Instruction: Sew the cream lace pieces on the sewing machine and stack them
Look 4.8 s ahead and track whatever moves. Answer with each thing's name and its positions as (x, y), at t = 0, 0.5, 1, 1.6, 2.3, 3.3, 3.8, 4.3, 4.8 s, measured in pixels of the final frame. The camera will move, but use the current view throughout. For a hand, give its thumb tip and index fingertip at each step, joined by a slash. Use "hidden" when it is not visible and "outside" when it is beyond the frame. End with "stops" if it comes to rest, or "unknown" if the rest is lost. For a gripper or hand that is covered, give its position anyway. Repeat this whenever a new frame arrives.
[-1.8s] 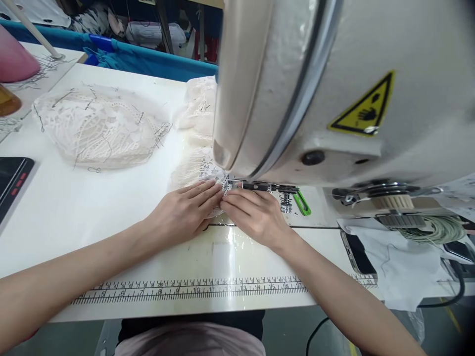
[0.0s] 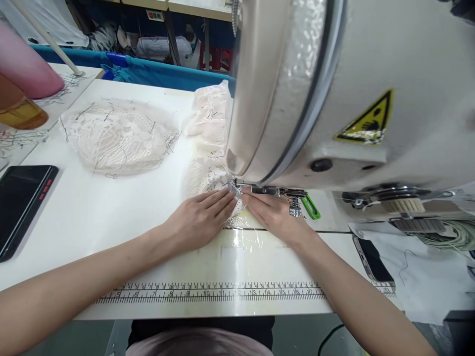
cream lace piece: (213, 186) (211, 180) (210, 180) (211, 175) (210, 174) (210, 175) (209, 171) (208, 169) (218, 157)
left hand: (226, 215)/(237, 203) (217, 208)/(229, 198) (221, 209)/(231, 196) (226, 207)/(231, 193) (228, 208)/(234, 192) (228, 207)/(232, 192) (228, 206)/(229, 189) (228, 195)/(226, 182) unknown
right hand: (249, 199)/(240, 198) (242, 207)/(232, 204) (244, 206)/(234, 207) (251, 204)/(234, 204) (249, 198)/(234, 194) (235, 215)/(234, 195) (234, 212)/(235, 193) (249, 200)/(244, 191) (260, 208)/(245, 194)

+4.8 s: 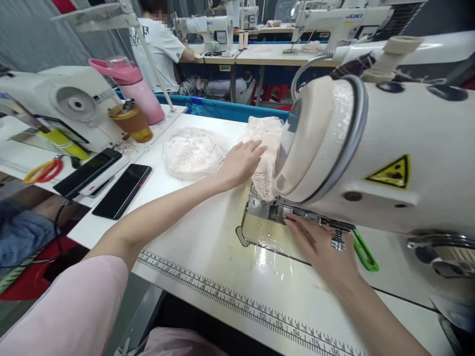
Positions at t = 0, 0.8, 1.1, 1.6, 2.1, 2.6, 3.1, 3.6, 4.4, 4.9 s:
cream lace piece: (194, 153) (249, 246) (249, 253) (252, 243) (252, 236) (251, 234) (250, 233) (253, 231) (257, 222) (258, 219)
right hand: (296, 235)/(283, 216) (290, 226)/(282, 215) (290, 240)/(270, 238) (294, 235)/(278, 235) (289, 231)/(275, 225) (289, 230)/(276, 226) (290, 229)/(277, 223) (292, 231)/(276, 224) (284, 238)/(277, 235) (282, 233)/(271, 233)

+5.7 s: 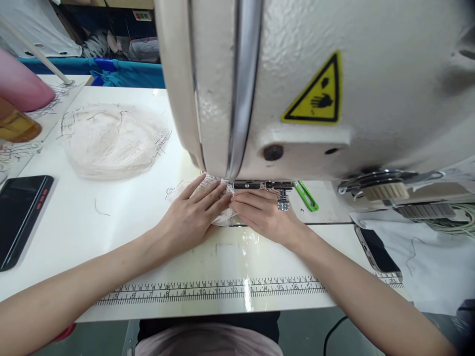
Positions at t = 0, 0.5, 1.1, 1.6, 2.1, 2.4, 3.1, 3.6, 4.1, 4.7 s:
cream lace piece: (210, 201) (211, 198) (205, 194) (203, 195) (205, 194) (207, 193) (208, 194) (203, 191) stops
left hand: (218, 212)/(232, 195) (218, 210)/(232, 194) (206, 208)/(226, 198) (212, 214)/(224, 193) (218, 213)/(226, 193) (219, 213)/(225, 193) (218, 210)/(229, 199) (212, 203)/(219, 201) (214, 215)/(210, 217) (214, 219)/(228, 196)
right hand: (239, 207)/(231, 209) (241, 203)/(234, 205) (234, 204)/(225, 205) (236, 205)/(228, 206) (238, 202)/(231, 202) (243, 201)/(229, 200) (244, 199)/(231, 196) (239, 199)/(230, 199) (224, 217)/(222, 221) (225, 225)/(220, 227)

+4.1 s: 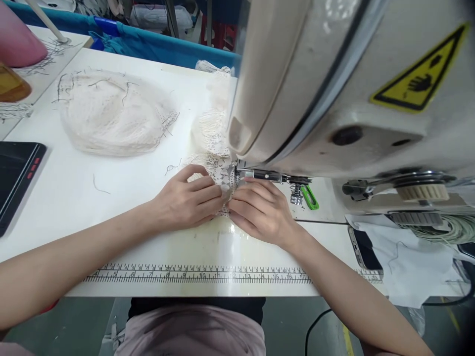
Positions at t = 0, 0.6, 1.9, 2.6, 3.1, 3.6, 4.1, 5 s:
cream lace piece: (212, 183) (210, 183) (208, 182) (212, 183) (211, 179) (207, 177) (206, 174) (206, 172)
left hand: (222, 203)/(217, 204) (220, 207)/(236, 185) (222, 205)/(236, 183) (222, 206)/(240, 183) (225, 202)/(230, 196) (223, 195)/(227, 189) (223, 198)/(234, 185) (225, 196)/(235, 180)
right hand: (232, 206)/(229, 210) (231, 213)/(226, 216) (241, 205)/(233, 207) (247, 196)/(240, 198) (244, 199)/(235, 200) (242, 198)/(234, 197) (239, 201)/(236, 191) (243, 195)/(238, 183)

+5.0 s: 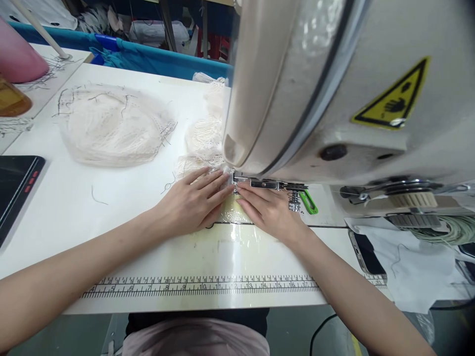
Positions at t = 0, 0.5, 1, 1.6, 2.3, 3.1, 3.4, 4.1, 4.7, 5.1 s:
cream lace piece: (205, 179) (205, 177) (205, 176) (204, 173) (204, 167) stops
cream lace piece: (116, 124) (116, 124) (116, 124) (116, 124) (116, 124) (128, 125) (130, 151) (132, 204) (216, 237) (214, 226)
left hand: (224, 204)/(233, 187) (223, 202)/(230, 186) (222, 201)/(234, 185) (222, 201)/(230, 182) (206, 179)/(204, 172) (118, 129)/(123, 134) unknown
right hand: (242, 202)/(236, 190) (240, 201)/(237, 190) (241, 200)/(236, 188) (237, 203)/(236, 187) (254, 199)/(243, 190) (257, 196)/(242, 187) unknown

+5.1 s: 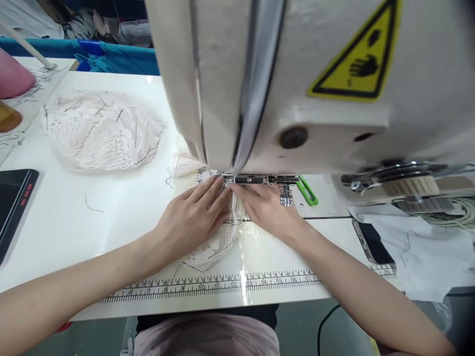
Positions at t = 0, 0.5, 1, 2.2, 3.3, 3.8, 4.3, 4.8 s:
cream lace piece: (210, 225) (208, 223) (209, 222) (208, 209) (206, 205) (206, 203) (210, 201) (210, 201)
left hand: (228, 211)/(234, 189) (227, 209)/(232, 187) (227, 210)/(230, 187) (217, 239)/(213, 220) (218, 223)/(226, 215) (213, 223)/(225, 211) (216, 220)/(233, 206) (216, 219)/(228, 207)
right hand: (247, 193)/(229, 186) (247, 191)/(230, 185) (247, 193)/(229, 183) (236, 217)/(234, 218) (237, 216)/(228, 218) (235, 216)/(228, 215) (243, 206)/(233, 207) (240, 208)/(231, 207)

